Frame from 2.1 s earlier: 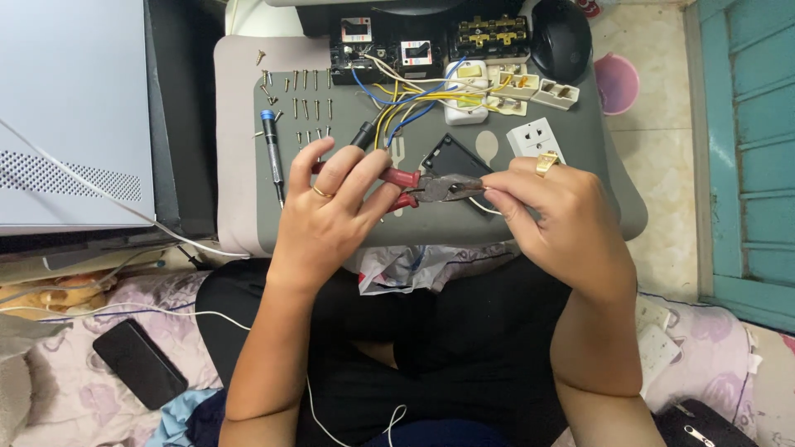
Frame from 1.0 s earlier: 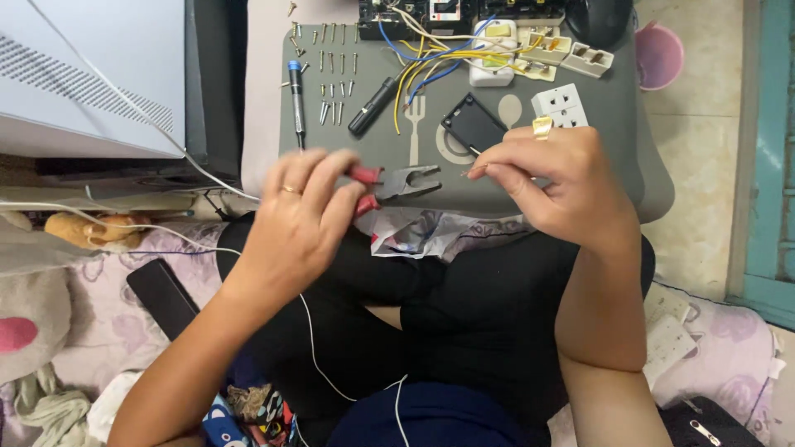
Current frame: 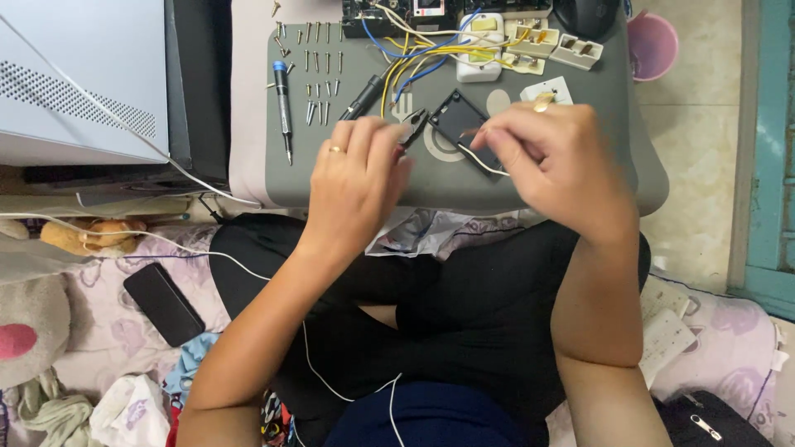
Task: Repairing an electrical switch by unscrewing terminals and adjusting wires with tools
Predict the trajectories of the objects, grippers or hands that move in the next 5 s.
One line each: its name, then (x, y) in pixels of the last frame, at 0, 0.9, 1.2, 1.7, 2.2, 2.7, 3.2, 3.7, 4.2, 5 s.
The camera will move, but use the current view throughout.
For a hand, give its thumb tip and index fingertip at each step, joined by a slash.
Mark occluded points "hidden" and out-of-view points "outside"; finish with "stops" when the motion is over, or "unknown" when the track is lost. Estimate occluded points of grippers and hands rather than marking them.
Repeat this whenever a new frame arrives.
red-handled pliers: (402, 140) (395, 118) stops
short cream wire: (484, 166) (438, 167) (454, 164) (445, 160) (449, 172) (442, 168) (441, 164) (444, 168) (449, 171) (450, 165)
left hand: (403, 152)/(404, 131) (429, 161)/(431, 177) (439, 170)/(437, 168) (423, 147)/(415, 173) (435, 167)/(428, 163) (430, 159)/(424, 177) (432, 158)/(416, 181) (430, 166)/(417, 184) (437, 166)/(421, 174) (433, 156)/(417, 172)
right hand: (485, 130)/(479, 152) (449, 158)/(444, 170) (460, 169)/(459, 188) (460, 148)/(458, 163) (460, 167)/(454, 174) (460, 145)/(447, 159) (448, 165)/(443, 156) (457, 156)/(458, 165) (464, 161)/(454, 170) (466, 158)/(453, 162)

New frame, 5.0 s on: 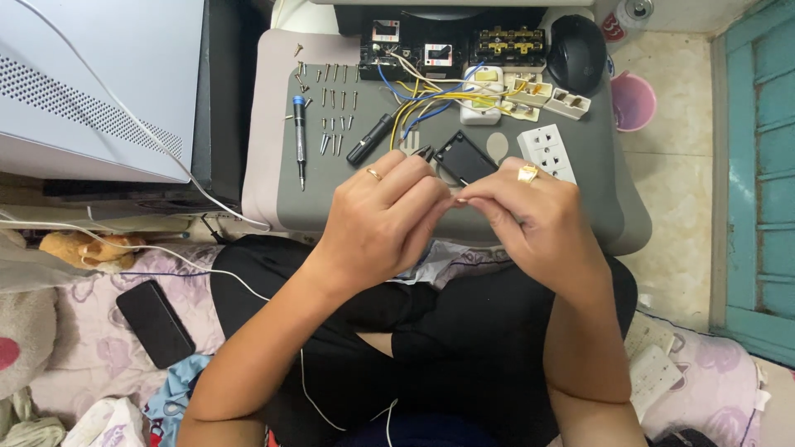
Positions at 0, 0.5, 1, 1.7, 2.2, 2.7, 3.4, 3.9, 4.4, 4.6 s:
short cream wire: (460, 200) (462, 186) (469, 190) (457, 191) (456, 191) (457, 190) (459, 183) (475, 193) (460, 191) (457, 187)
left hand: (447, 192)/(430, 204) (443, 171)/(431, 194) (445, 188)/(462, 182) (452, 187)/(441, 191) (445, 185)/(439, 192) (441, 179)/(438, 190) (445, 175)/(436, 191) (458, 193)/(450, 146) (465, 185)/(437, 194) (446, 178)/(445, 184)
right hand: (473, 194)/(461, 197) (469, 184)/(473, 188) (468, 189)/(477, 190) (465, 190)/(466, 189) (468, 190)/(473, 195) (467, 186)/(467, 194) (472, 180)/(477, 185) (478, 167)/(486, 177) (470, 184)/(468, 190) (463, 180)/(470, 181)

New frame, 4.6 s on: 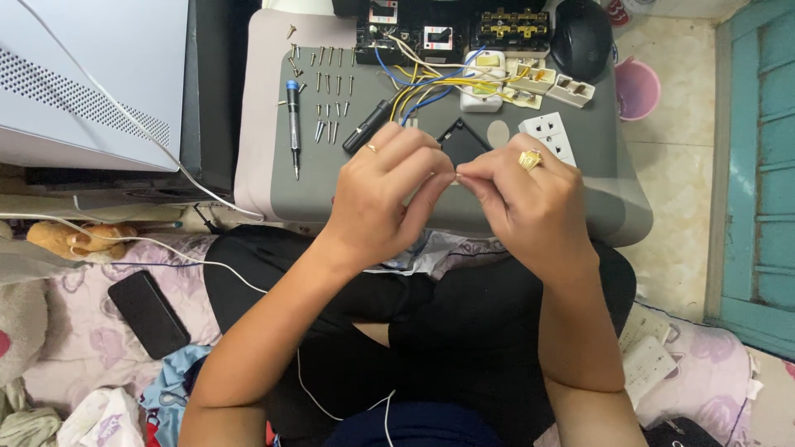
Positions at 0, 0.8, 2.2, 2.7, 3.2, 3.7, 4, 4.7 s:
black socket block with brass terminals: (463, 142) (463, 142) (469, 152) (452, 155) (449, 162) (450, 170) (448, 153) (479, 139)
short cream wire: (457, 178) (502, 193) (359, 144) (369, 152) (375, 153) (411, 158) (416, 154) (452, 173)
left hand: (446, 168)/(445, 174) (483, 187)/(489, 146) (337, 129)/(340, 131) (364, 141)/(364, 141) (376, 148)/(372, 145) (434, 165)/(423, 172) (441, 163)/(420, 147) (437, 175)/(432, 191)
right hand: (464, 170)/(470, 171) (541, 139)/(552, 140) (491, 135)/(457, 135) (473, 131)/(437, 136) (471, 140)/(435, 138) (457, 146)/(438, 136) (444, 167)/(444, 134) (468, 152)/(476, 112)

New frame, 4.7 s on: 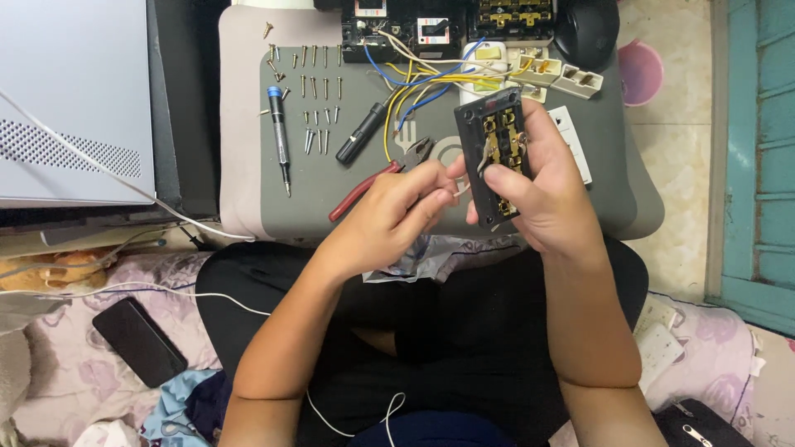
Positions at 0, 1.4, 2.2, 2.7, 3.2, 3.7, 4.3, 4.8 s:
black socket block with brass terminals: (497, 156) (458, 189) (465, 189) (464, 186) (465, 184) (469, 186) (447, 198) (449, 185)
short cream wire: (463, 189) (424, 227) (442, 198) (444, 190) (443, 191) (429, 242) (422, 247) (432, 235)
left hand: (447, 193)/(441, 209) (433, 189)/(428, 194) (428, 191)/(429, 188) (430, 188)/(433, 187) (427, 195)/(428, 191) (429, 192)/(434, 186) (423, 200)/(430, 202) (431, 185)/(409, 200)
right hand: (481, 166)/(486, 118) (428, 222)/(439, 171) (444, 205)/(450, 168) (444, 197)/(458, 158) (451, 198)/(473, 153) (452, 196)/(455, 151) (426, 214)/(426, 176) (436, 211)/(446, 166)

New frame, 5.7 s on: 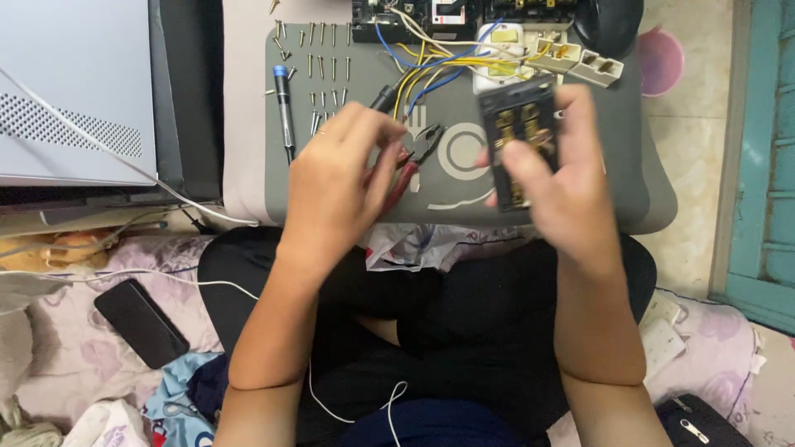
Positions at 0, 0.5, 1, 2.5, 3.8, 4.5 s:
black socket block with brass terminals: (522, 142) (582, 115) (566, 131) (566, 122) (568, 129) (568, 131)
short cream wire: (462, 202) (507, 150) (497, 159) (491, 143) hidden hidden
black-handled screwdriver: (383, 101) (383, 101) (383, 101) (396, 184) (421, 201) (423, 206)
left hand: (395, 143)/(396, 138) (410, 167)/(391, 166) (400, 185)/(407, 194) (397, 188)/(400, 173) (428, 208)/(431, 194) (432, 210)/(437, 185)
right hand: (505, 141)/(528, 112) (568, 110)/(598, 85) (556, 115)/(591, 76) (550, 120)/(583, 85) (535, 146)/(597, 117) (536, 150)/(589, 129)

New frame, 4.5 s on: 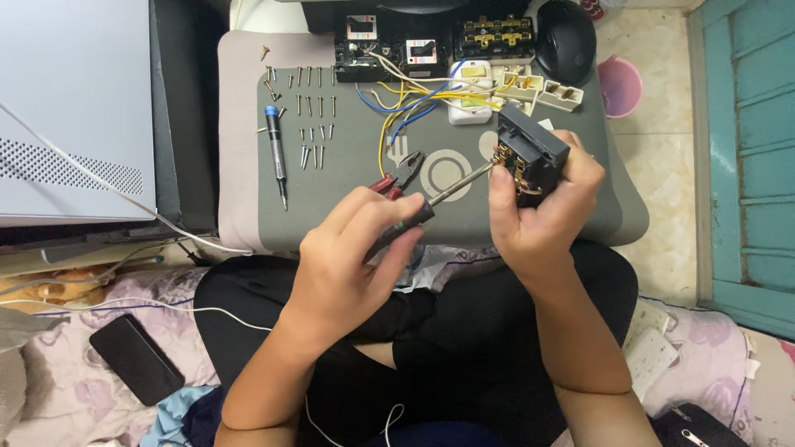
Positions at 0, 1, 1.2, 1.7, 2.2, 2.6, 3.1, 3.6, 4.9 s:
black socket block with brass terminals: (529, 151) (524, 152) (521, 155) (524, 155) (523, 156) (522, 154) (503, 160) (499, 155) (501, 163)
left hand: (413, 228)/(415, 205) (413, 223)/(421, 206) (401, 222)/(410, 198) (412, 220)/(420, 204) (408, 224)/(414, 194) (416, 224)/(416, 198) (418, 228)/(429, 205) (420, 219)/(431, 198) (406, 227)/(423, 202)
right hand: (503, 170)/(548, 148) (497, 164)/(518, 156) (493, 165)/(510, 156) (496, 165)/(511, 162) (496, 164)/(511, 151) (497, 162)/(512, 146) (481, 174)/(503, 151) (479, 168)/(511, 145) (474, 178)/(525, 145)

